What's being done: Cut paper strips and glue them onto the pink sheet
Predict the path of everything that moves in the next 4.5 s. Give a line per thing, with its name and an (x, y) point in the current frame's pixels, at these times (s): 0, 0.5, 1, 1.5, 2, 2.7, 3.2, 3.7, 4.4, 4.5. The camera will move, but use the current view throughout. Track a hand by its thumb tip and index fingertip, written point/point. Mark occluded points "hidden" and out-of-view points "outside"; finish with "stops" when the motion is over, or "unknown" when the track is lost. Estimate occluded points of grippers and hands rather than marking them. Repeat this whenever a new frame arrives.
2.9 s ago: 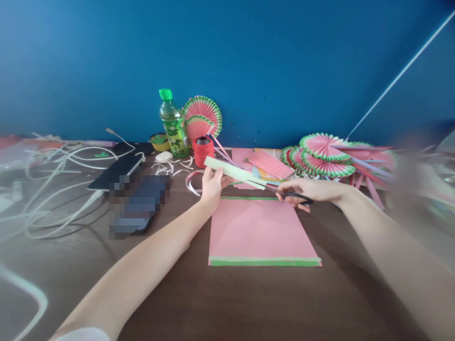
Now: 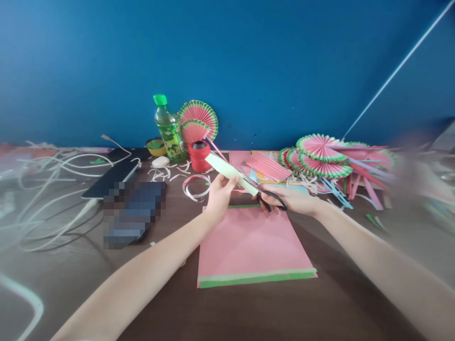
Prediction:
wide pale green paper strip: (232, 174) (236, 178) (235, 178) (234, 178) (235, 178) (237, 182) (237, 181) (240, 185) stops
right hand: (259, 196)/(260, 203) (256, 202)/(259, 202) (255, 203)/(259, 201) (255, 205)/(258, 201) (256, 206)/(257, 202) (256, 203)/(259, 202) (256, 205)/(259, 203) stops

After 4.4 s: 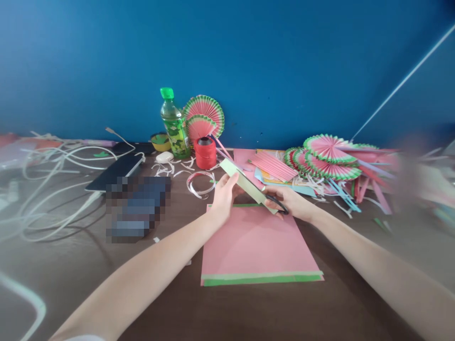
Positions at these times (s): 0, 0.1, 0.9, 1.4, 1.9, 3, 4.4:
black-handled scissors: (264, 193) (265, 193) (265, 193) (266, 194) (266, 192) (276, 186) (284, 195)
wide pale green paper strip: (247, 185) (248, 186) (249, 187) (251, 190) (254, 192) (250, 186) (239, 178)
left hand: (241, 175)/(241, 176) (240, 174)/(240, 176) (248, 180)/(249, 181) (245, 178)/(246, 178) (252, 183)/(253, 183) (233, 171)/(233, 176) (229, 174)/(230, 173)
right hand: (261, 205)/(264, 203) (261, 205)/(264, 203) (264, 201)/(261, 202) (265, 200)/(262, 202) (266, 198)/(262, 201) (278, 190)/(270, 196) (287, 201)/(281, 208)

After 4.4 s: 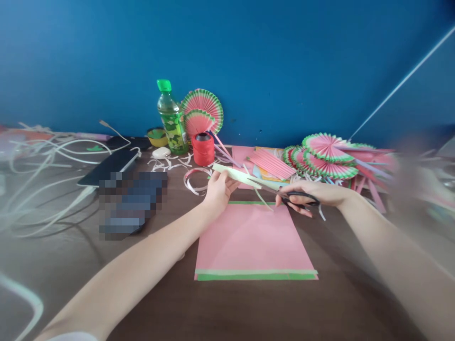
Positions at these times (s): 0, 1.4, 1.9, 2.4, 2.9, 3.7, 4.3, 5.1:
black-handled scissors: (282, 193) (280, 194) (280, 192) (281, 183) (271, 175) (273, 176) (275, 175) (275, 170)
wide pale green paper strip: (237, 175) (238, 176) (238, 174) (231, 162) (242, 165) stops
thin pale green paper strip: (260, 197) (261, 197) (260, 196) (257, 191) (251, 185) stops
left hand: (227, 171)/(227, 170) (235, 176)/(230, 172) (238, 173)/(234, 172) (225, 163)/(223, 163) (237, 164)/(234, 165) (240, 166)/(235, 167) (240, 167)/(235, 168) (235, 165)/(232, 165)
right hand: (285, 199)/(278, 206) (284, 202)/(279, 206) (283, 199)/(279, 204) (276, 194)/(274, 200) (262, 185)/(256, 192) (259, 187)/(255, 193) stops

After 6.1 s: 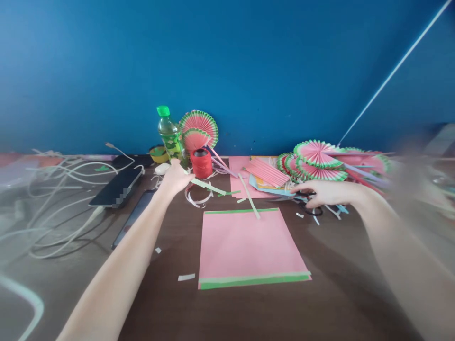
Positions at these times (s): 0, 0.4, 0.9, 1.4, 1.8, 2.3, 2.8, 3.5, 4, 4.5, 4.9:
black-handled scissors: (287, 192) (298, 191) stops
thin pale green paper strip: (250, 196) (249, 197) (253, 198) (239, 213) stops
left hand: (194, 176)/(181, 163) (203, 183)/(202, 182) (221, 186)/(224, 186) (219, 211)/(226, 213) (221, 212)/(221, 214) (219, 215)/(216, 209) stops

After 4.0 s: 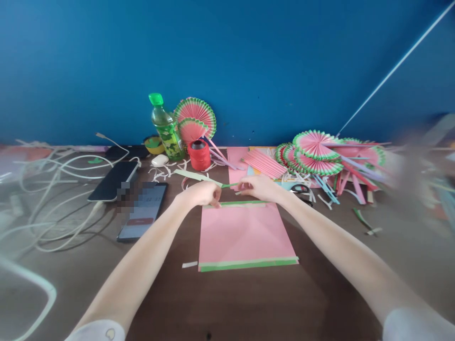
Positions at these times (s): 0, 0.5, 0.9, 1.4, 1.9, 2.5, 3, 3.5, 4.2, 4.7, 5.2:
small pale green paper scrap: (239, 193) (240, 197) (242, 197) (256, 195) (269, 204) (270, 204) (269, 205) hidden hidden hidden hidden
left hand: (219, 209)/(215, 203) (219, 208)/(214, 204) (220, 209)/(215, 204) (219, 208)/(214, 203) (221, 208)/(215, 204) (221, 208)/(215, 203) (220, 208)/(215, 203) (217, 207)/(215, 204) (217, 207)/(215, 204) (210, 204)/(214, 203) (210, 178)/(210, 180)
right hand: (240, 194)/(240, 191) (241, 195)/(244, 196) (245, 195)/(244, 197) (259, 195)/(259, 196) (274, 206)/(273, 206) (272, 198)/(272, 199) (266, 203)/(267, 203) (266, 204)/(266, 204) (262, 204)/(265, 203) (263, 204)/(262, 204) (266, 202)/(264, 205)

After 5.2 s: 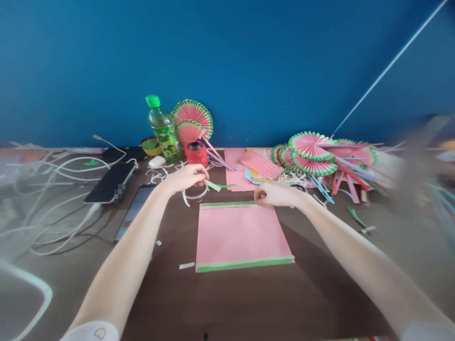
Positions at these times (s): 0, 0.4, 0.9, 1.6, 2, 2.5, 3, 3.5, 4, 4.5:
thin white tape roll: (195, 189) (195, 184) (206, 183) (227, 179) (241, 181) (239, 182) (243, 183) (244, 183) (243, 182) (241, 183)
left hand: (207, 179)/(207, 181) (199, 192)/(197, 192) unknown
right hand: (262, 203)/(260, 206) (252, 191)/(258, 196) (251, 177)/(257, 184) (241, 182)/(235, 172) (246, 181)/(239, 177) (243, 179)/(233, 174) (243, 181)/(237, 178) (242, 180)/(241, 179) (244, 180)/(240, 178) (249, 178)/(246, 180)

